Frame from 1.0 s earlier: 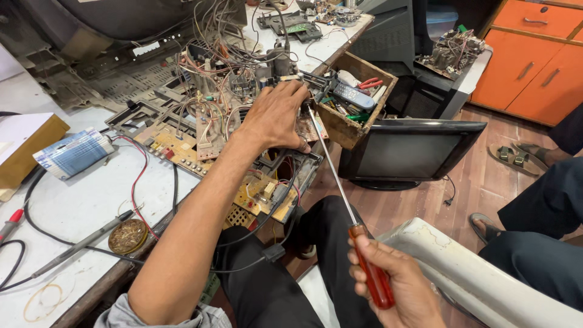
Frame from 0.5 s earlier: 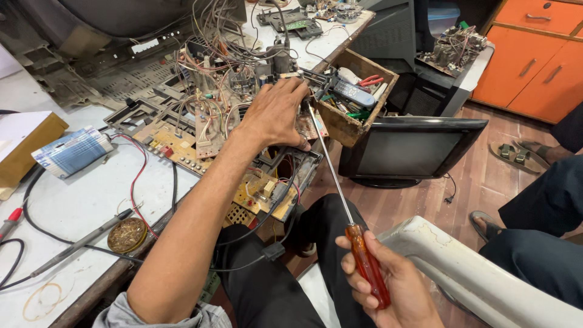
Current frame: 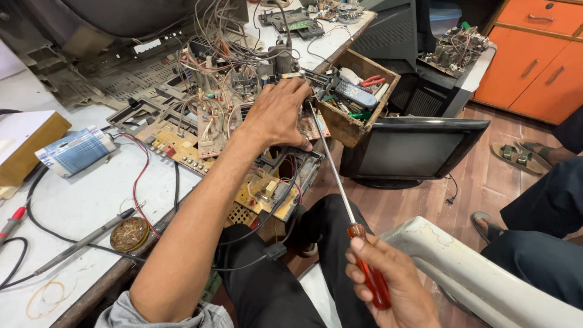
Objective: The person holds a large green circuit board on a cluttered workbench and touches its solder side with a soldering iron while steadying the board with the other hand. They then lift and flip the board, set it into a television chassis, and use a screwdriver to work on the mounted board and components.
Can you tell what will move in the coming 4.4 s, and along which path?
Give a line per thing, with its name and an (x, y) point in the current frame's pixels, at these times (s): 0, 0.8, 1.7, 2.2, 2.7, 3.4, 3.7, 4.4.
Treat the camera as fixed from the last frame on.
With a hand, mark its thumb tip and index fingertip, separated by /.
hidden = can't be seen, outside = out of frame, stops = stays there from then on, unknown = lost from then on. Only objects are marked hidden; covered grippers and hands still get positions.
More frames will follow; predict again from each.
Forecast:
long screwdriver with red-orange handle: (347, 206) (355, 202) (346, 198) (353, 203) (352, 194) stops
right hand: (368, 239)/(353, 243) (378, 232)/(362, 231) (358, 247)/(370, 224) (379, 238)/(364, 226) (366, 251)/(363, 219) (359, 248)/(364, 214) (358, 249)/(364, 216) (364, 245)/(367, 215)

